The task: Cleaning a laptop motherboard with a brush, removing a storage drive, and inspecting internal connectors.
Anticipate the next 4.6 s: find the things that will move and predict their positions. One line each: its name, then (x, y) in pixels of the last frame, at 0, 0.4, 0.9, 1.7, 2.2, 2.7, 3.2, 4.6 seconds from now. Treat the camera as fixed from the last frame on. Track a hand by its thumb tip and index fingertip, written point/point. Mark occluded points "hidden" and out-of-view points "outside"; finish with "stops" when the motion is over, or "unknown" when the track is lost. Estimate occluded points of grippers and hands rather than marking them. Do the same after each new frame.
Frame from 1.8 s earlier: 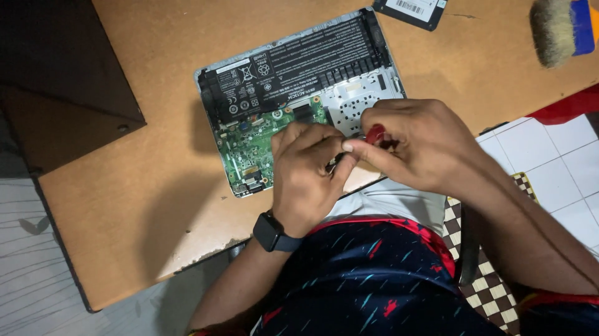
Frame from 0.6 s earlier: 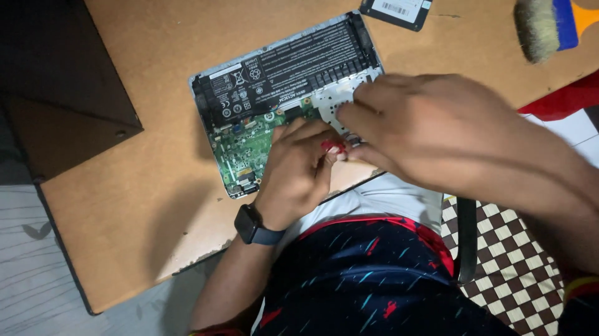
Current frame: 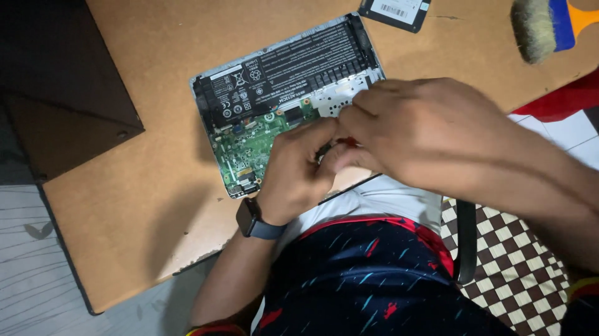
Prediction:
red-handled screwdriver: (344, 143) (343, 143) hidden hidden hidden hidden (380, 184) hidden
left hand: (351, 143)/(348, 147) (353, 144)/(355, 125) (329, 139)/(342, 100) (293, 170)/(294, 141) (290, 174)/(269, 137) stops
right hand: (336, 167)/(358, 132) (343, 157)/(365, 131) (351, 144)/(363, 130) (385, 146)/(350, 144) (382, 136)/(353, 133) (380, 146)/(356, 138) (380, 173)/(358, 147) (389, 173)/(366, 123)

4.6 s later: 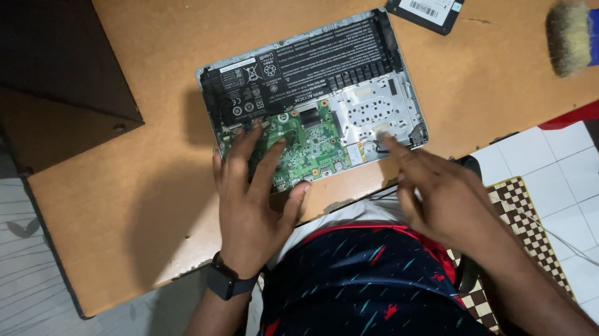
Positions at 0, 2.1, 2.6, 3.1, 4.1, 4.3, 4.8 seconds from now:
red-handled screwdriver: hidden (481, 71) (481, 70) (477, 62) (466, 62) stops
left hand: (304, 183)/(283, 145) (211, 171)/(228, 143) (221, 138)/(229, 152) (243, 112)/(250, 127) (300, 125)/(299, 109) (298, 121)/(298, 102) (292, 111)/(295, 106)
right hand: (405, 186)/(387, 134) (510, 63)/(530, 60) (486, 82)/(479, 67) (476, 59)/(476, 47) (332, 122)/(326, 114) (322, 117)/(319, 107) (317, 115)/(321, 109)

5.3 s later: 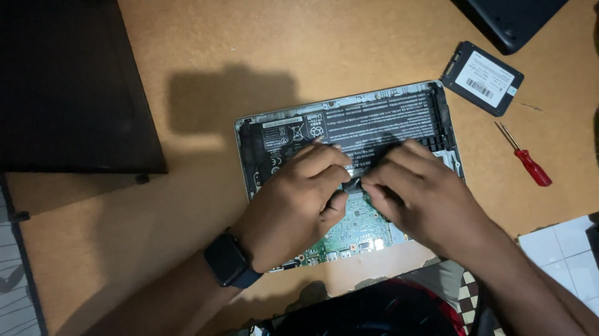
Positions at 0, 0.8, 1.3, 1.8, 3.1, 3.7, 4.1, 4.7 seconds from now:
left hand: (340, 188)/(346, 183) (345, 191)/(348, 181) (335, 180)/(348, 181) (345, 182)/(350, 183) (345, 169)/(334, 179) (353, 184)/(344, 188) (346, 203)/(355, 184) (345, 197)/(356, 189)
right hand: (366, 184)/(373, 191) (366, 191)/(364, 183) (366, 187)/(361, 179) (366, 183)/(365, 171) (371, 198)/(363, 179) (371, 198)/(365, 179) (370, 196)/(367, 182) (371, 200)/(369, 183)

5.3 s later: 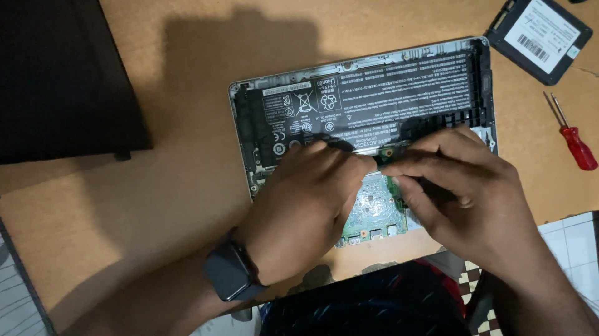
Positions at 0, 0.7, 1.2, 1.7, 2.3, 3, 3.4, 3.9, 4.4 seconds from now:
left hand: (335, 191)/(375, 179) (332, 192)/(371, 164) (341, 199)/(368, 168) (337, 204)/(376, 168) (350, 201)/(373, 164) (337, 209)/(374, 159) (340, 196)/(375, 156) (351, 187)/(374, 158) (350, 187)/(374, 160)
right hand: (393, 179)/(386, 167) (392, 176)/(385, 166) (390, 178)/(385, 164) (398, 183)/(394, 159) (396, 179)/(392, 159) (392, 182)/(393, 156) (388, 182)/(388, 168) (387, 181)/(393, 166) (390, 180)/(397, 168)

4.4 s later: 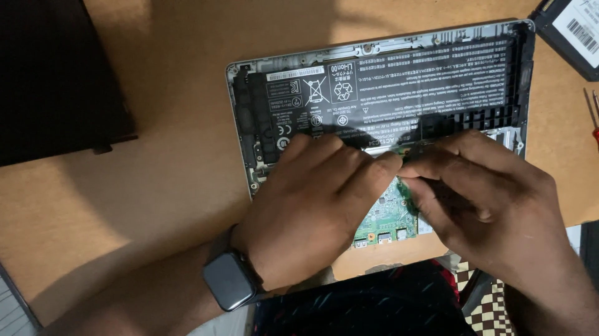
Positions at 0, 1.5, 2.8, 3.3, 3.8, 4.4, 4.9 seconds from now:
right hand: (405, 182)/(415, 169) (403, 189)/(406, 168) (399, 185)/(404, 171) (401, 186)/(406, 172) (406, 191)/(402, 173) (408, 189)/(404, 170) (416, 188)/(413, 171)

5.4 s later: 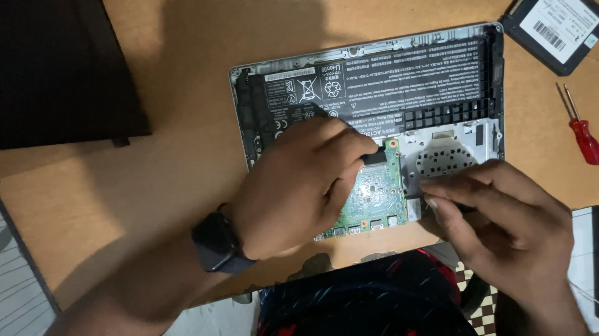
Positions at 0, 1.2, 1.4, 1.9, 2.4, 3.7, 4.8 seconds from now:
left hand: (356, 163)/(369, 152) (366, 168)/(375, 142) (365, 168)/(374, 142) (353, 162)/(384, 142) (393, 160)/(385, 156) (375, 180)/(391, 147) (366, 129)/(380, 107)
right hand: (432, 200)/(428, 185) (403, 185)/(393, 165) (404, 186)/(394, 166) (420, 192)/(408, 170) (438, 198)/(423, 175) (429, 189)/(417, 166) (375, 154)/(387, 137)

